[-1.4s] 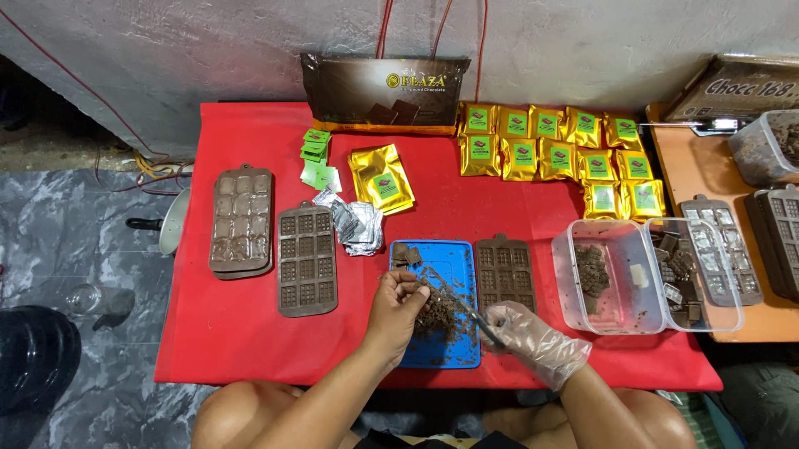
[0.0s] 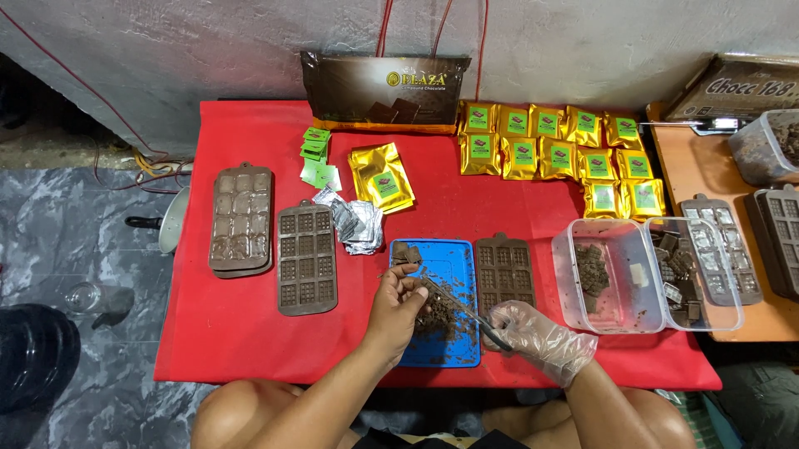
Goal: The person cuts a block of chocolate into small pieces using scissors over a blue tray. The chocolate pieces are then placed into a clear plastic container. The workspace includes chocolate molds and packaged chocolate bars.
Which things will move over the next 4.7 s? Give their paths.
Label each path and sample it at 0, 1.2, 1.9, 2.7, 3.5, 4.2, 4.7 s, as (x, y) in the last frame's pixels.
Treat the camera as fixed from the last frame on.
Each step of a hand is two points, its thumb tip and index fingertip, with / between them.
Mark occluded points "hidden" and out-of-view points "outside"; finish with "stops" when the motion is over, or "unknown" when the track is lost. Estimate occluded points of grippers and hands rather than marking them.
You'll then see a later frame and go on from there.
black-handled scissors: (472, 314) (467, 311) (462, 313) (469, 294) (479, 300) (477, 297) (479, 291)
left hand: (423, 290)/(418, 268) (422, 288)/(413, 266) (416, 286)/(409, 267) (420, 288)/(416, 264) (422, 318)/(437, 278) (433, 321)/(437, 277) (430, 321)/(441, 296)
right hand: (486, 336)/(509, 337) (474, 325)/(494, 335) (464, 332)/(480, 340) (486, 322)/(511, 326) (501, 331)/(522, 313) (498, 320)/(521, 304) (493, 320)/(516, 290)

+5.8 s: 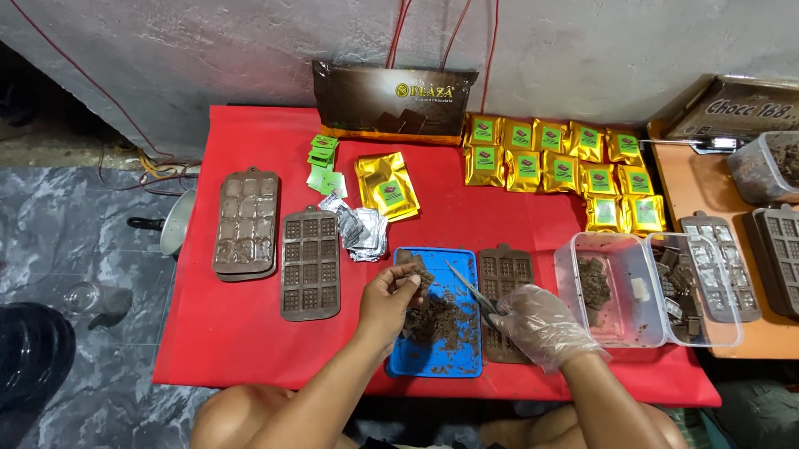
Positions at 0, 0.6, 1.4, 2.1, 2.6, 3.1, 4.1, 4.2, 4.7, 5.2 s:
black-handled scissors: (479, 298) (455, 291) hidden hidden (470, 307) (470, 307) hidden hidden (469, 306) (468, 304)
left hand: (416, 279)/(415, 268) (421, 282)/(416, 275) (428, 287)/(425, 282) (421, 286)/(422, 283) (436, 318)/(447, 293) (446, 334)/(444, 312) (421, 294)/(407, 270) (423, 290)/(421, 278) (422, 293)/(420, 288) (422, 290)/(421, 288)
right hand: (490, 316)/(510, 325) (468, 299)/(472, 304) (441, 283)/(432, 284) (428, 294)/(434, 278) (606, 265)/(611, 248) (559, 249)/(569, 250) (422, 266)/(428, 280) (415, 273)/(424, 290) (484, 327)/(489, 327) (493, 331)/(496, 324)

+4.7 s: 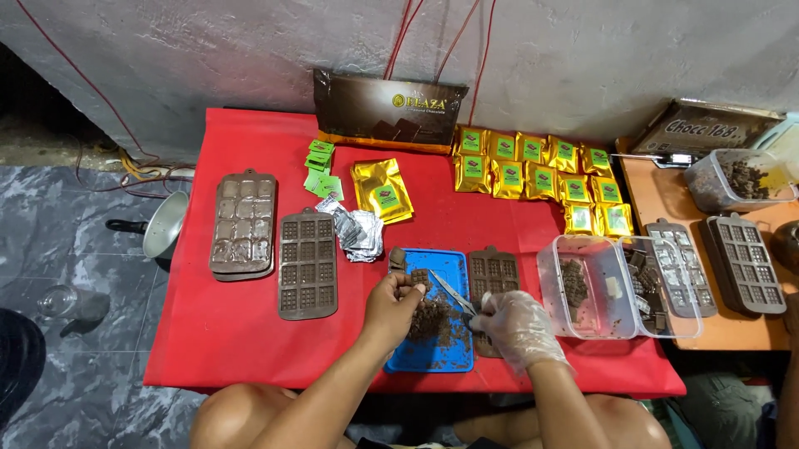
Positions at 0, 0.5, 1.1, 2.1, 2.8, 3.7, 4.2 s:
black-handled scissors: (462, 303) (460, 303) (469, 309) (444, 329) (444, 327) (451, 307) (457, 301)
left hand: (420, 290)/(416, 286) (419, 288)/(418, 286) (420, 285)/(421, 285) (420, 283)/(415, 284) (423, 284)/(416, 280) (419, 282)/(416, 277) (430, 274)/(428, 270)
right hand: (478, 322)/(481, 322) (484, 327)/(486, 321) (475, 332)/(489, 328) (444, 341)/(444, 359) (437, 342)/(447, 357) (455, 339)/(474, 333) (462, 318)/(476, 326)

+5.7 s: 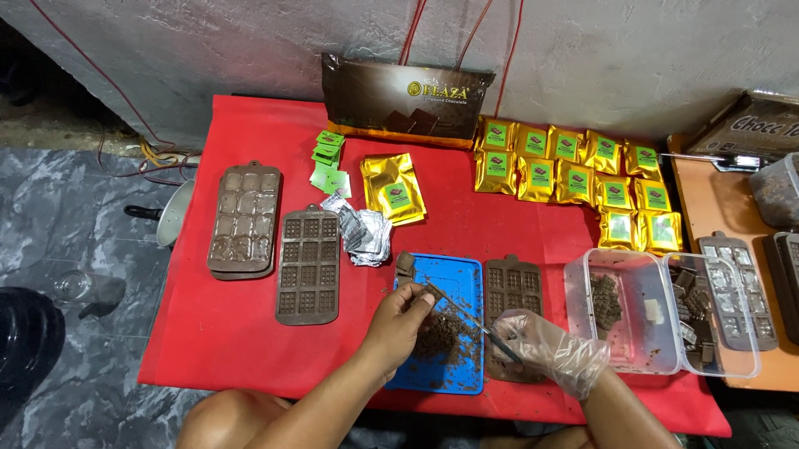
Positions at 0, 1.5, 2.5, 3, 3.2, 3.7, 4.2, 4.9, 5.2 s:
left hand: (430, 297)/(431, 308) (429, 300)/(431, 301) (427, 302)/(420, 288) stops
right hand: (519, 315)/(503, 354) (495, 346)/(509, 344) (501, 340)/(512, 347) (502, 342)/(502, 332) (498, 345)/(501, 341) (501, 343)/(512, 348) (494, 346)/(510, 345) (490, 345)/(507, 352) (496, 342)/(501, 346)

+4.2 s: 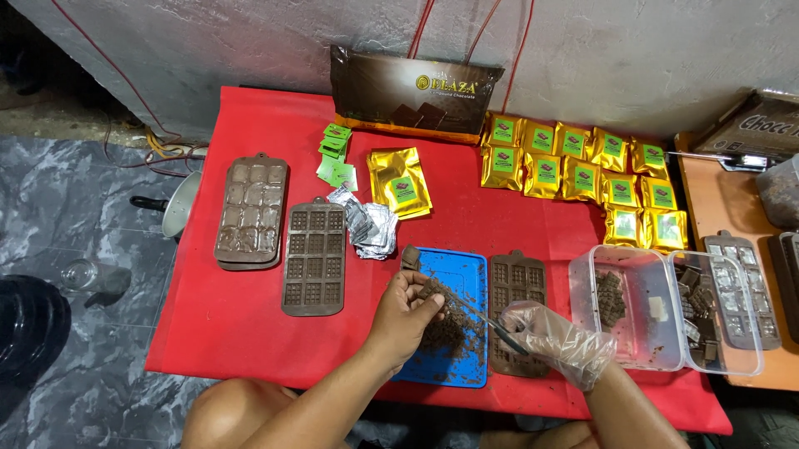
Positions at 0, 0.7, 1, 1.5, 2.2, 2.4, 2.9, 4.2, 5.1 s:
right hand: (500, 340)/(515, 339) (496, 339)/(513, 346) (501, 336)/(505, 341) (529, 344)/(514, 304) (522, 337)/(512, 337) (509, 340)/(512, 338) (502, 341)/(515, 344) (501, 339)/(509, 335) (514, 335)/(518, 338)

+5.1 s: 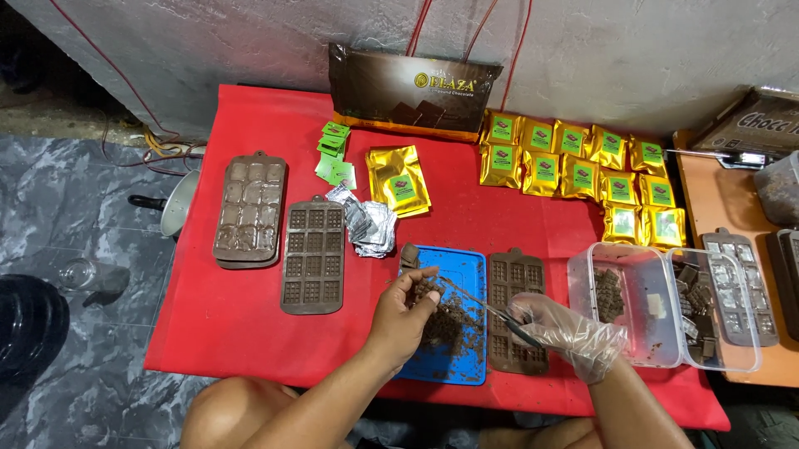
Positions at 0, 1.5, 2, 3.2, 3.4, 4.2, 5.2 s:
right hand: (512, 332)/(516, 336) (515, 332)/(510, 306) (513, 331)/(509, 307) (499, 338)/(511, 339) (513, 333)/(514, 338) (510, 335)/(520, 338) (506, 335)/(509, 322)

